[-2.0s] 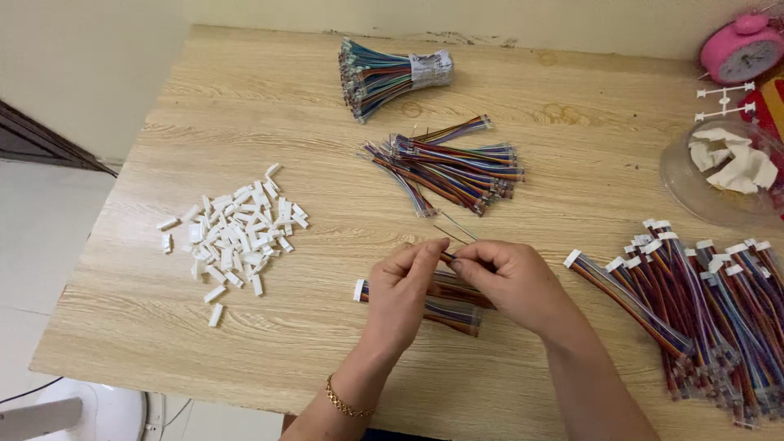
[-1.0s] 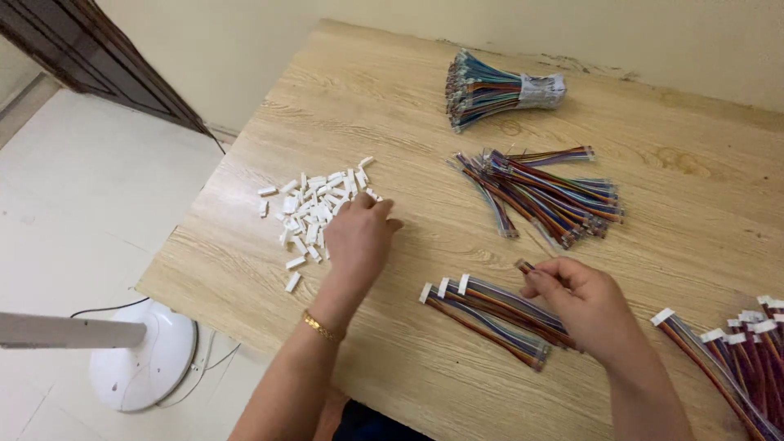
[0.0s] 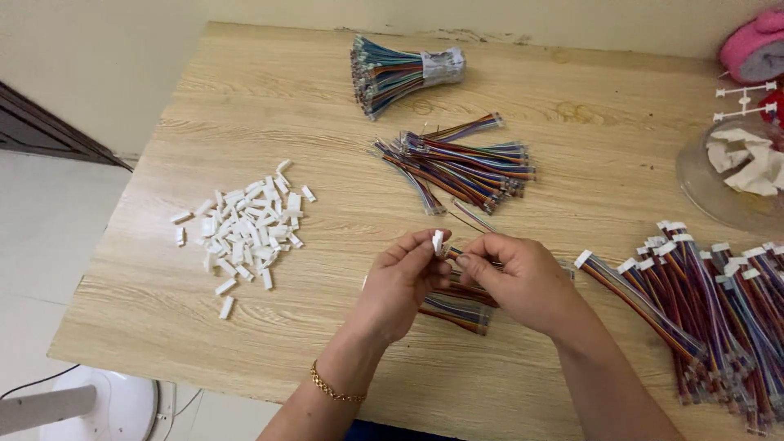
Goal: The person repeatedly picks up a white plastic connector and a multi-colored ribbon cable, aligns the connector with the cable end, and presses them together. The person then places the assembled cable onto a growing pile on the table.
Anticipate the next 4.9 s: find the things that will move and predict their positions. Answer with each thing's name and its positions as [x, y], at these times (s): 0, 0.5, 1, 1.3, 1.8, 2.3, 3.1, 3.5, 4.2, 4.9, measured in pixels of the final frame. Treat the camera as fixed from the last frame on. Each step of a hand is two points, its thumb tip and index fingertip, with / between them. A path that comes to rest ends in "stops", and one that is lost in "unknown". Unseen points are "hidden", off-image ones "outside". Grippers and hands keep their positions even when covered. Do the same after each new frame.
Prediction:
white plastic connector: [437, 241] [445, 256] [440, 258] [441, 265] hidden hidden hidden hidden hidden hidden
left hand: [428, 243]/[445, 234] [434, 260]/[450, 241] [430, 256]/[444, 240] [434, 253]/[447, 257] [447, 257]/[451, 260] [443, 253]/[453, 256] stops

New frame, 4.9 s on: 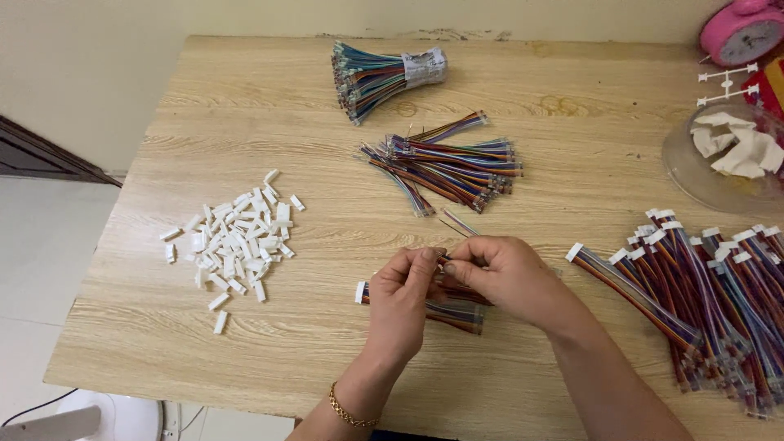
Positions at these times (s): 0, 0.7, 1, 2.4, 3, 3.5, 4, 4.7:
multi-colored ribbon cable: [481, 262] [485, 264] [488, 261] [491, 265] [501, 264] [507, 261] [512, 261] [518, 262]
left hand: [427, 253]/[441, 260] [434, 256]/[446, 260] [424, 255]/[443, 248] [422, 254]/[431, 237] [426, 258]/[432, 241] [431, 258]/[435, 240] stops
right hand: [451, 267]/[450, 272] [454, 267]/[449, 269] [460, 261]/[456, 267] [452, 274]/[458, 283] [453, 277]/[463, 278] [457, 273]/[458, 278] [463, 274]/[468, 278] [466, 276]/[474, 279]

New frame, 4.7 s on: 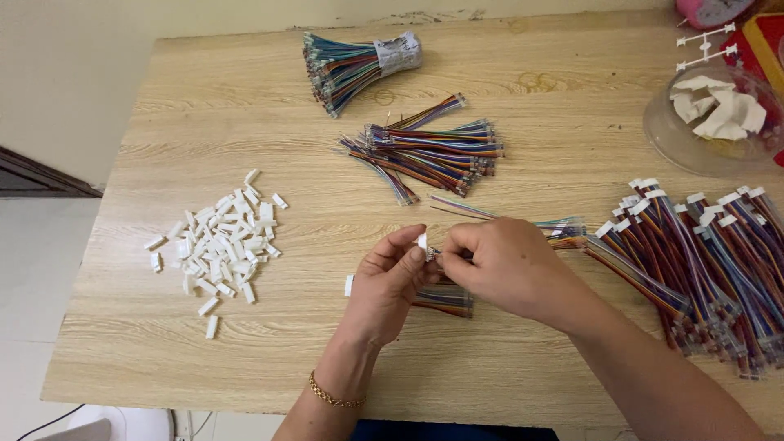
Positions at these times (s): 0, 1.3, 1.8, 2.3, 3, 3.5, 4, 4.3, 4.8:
right hand: [448, 263]/[456, 266] [446, 264]/[448, 264] [439, 264]/[452, 270] [444, 265]/[452, 263] [441, 262]/[445, 266] [446, 264]/[451, 265] [440, 264]/[452, 267] [442, 264]/[451, 269] [441, 267]/[441, 272]

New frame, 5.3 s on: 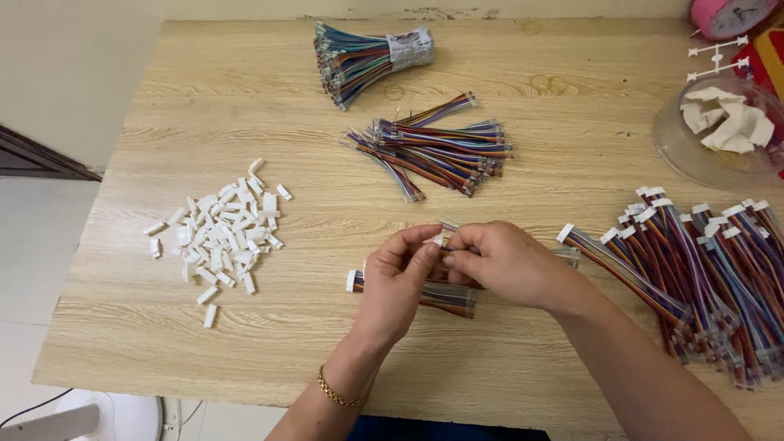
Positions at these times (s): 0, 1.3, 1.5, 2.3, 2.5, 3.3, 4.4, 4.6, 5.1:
multi-colored ribbon cable: [500, 252] [486, 255] [487, 255] [494, 253] [455, 244] [453, 242] [412, 228] [409, 228] [451, 248]
white plastic connector: [437, 240] [437, 240] [435, 243] [431, 244] [399, 234] hidden hidden hidden [377, 272]
left hand: [433, 246]/[439, 229] [433, 248]/[439, 233] [429, 250]/[435, 234] [426, 249]/[433, 235] [398, 238]/[404, 224] [388, 235]/[391, 225] [463, 242]/[463, 232] [457, 234]/[461, 234] [385, 218]/[393, 224]
right hand: [448, 261]/[455, 272] [444, 269]/[444, 268] [440, 265]/[442, 271] [442, 255]/[443, 263] [477, 224]/[469, 211] [487, 231]/[483, 240] [469, 232]/[468, 240] [469, 236]/[473, 239] [514, 246]/[511, 253]

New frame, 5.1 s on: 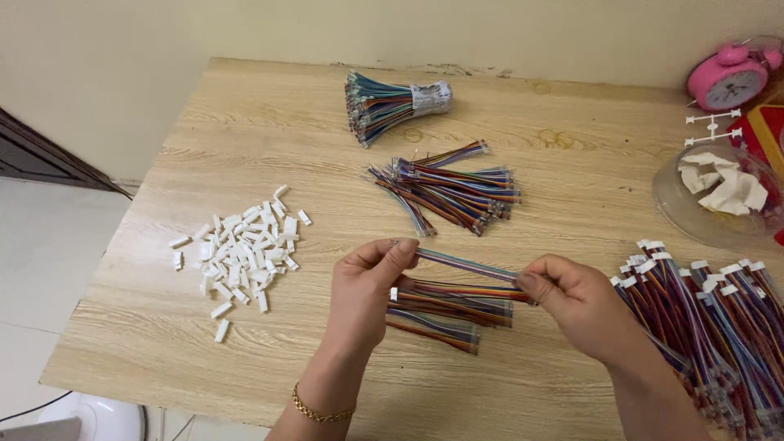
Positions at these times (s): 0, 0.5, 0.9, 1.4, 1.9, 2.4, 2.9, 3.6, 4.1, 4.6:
multi-colored ribbon cable: [466, 277] [479, 273] [487, 276] [491, 282] [496, 282] [501, 292] [498, 291] [496, 286] [496, 287] [503, 287]
white plastic connector: [393, 294] hidden hidden hidden hidden [439, 286] [440, 279] [440, 276] stops
left hand: [407, 243]/[413, 250] [449, 259]/[453, 265] [443, 261]/[454, 262] [437, 257]/[450, 266] [442, 257]/[450, 264] [416, 263]/[413, 251] [436, 278]/[441, 285] [431, 270]/[442, 273] [438, 272]/[447, 272] [434, 268]/[442, 279]
right hand: [525, 280]/[521, 287] [460, 267]/[456, 252] [466, 269]/[464, 269] [470, 276]/[469, 281] [461, 271]/[459, 259] [480, 257]/[474, 259] [474, 265]/[472, 267] [464, 284]/[466, 287] [467, 281]/[473, 280] [468, 284]/[474, 279]

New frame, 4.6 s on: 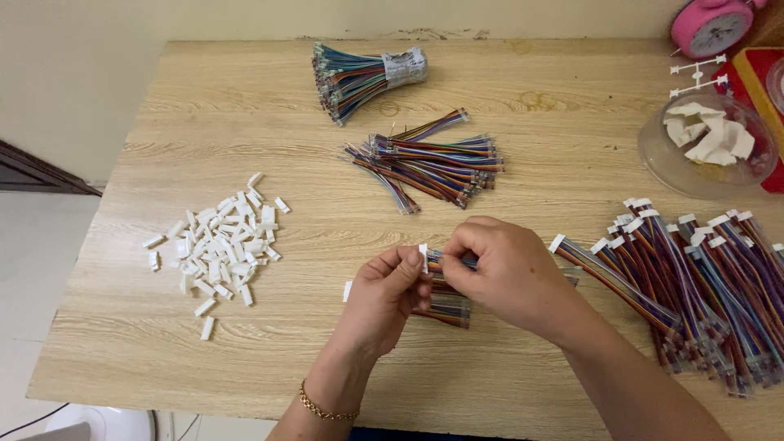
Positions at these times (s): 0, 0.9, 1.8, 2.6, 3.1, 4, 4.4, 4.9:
multi-colored ribbon cable: [484, 266] [484, 266] [494, 267] [500, 272] [477, 264] [450, 274] stops
white plastic connector: [424, 256] [426, 259] [436, 260] [429, 263] [404, 257] hidden hidden hidden
multi-colored ribbon cable with white end: [431, 126] [431, 126] [431, 126] [431, 126] [431, 126] [417, 133] [461, 23] [364, 263]
left hand: [413, 252]/[421, 263] [417, 255]/[427, 258] [433, 264]/[442, 260] [427, 268]/[436, 265] [405, 261]/[414, 258] [394, 239]/[389, 221] [417, 247]/[414, 225] [413, 261]/[400, 215]
right hand: [447, 266]/[453, 261] [448, 266]/[455, 264] [455, 266]/[458, 259] [439, 268]/[448, 264] [413, 261]/[423, 259] [448, 133]/[456, 120] [474, 47]/[485, 39] [450, 227]/[447, 216]

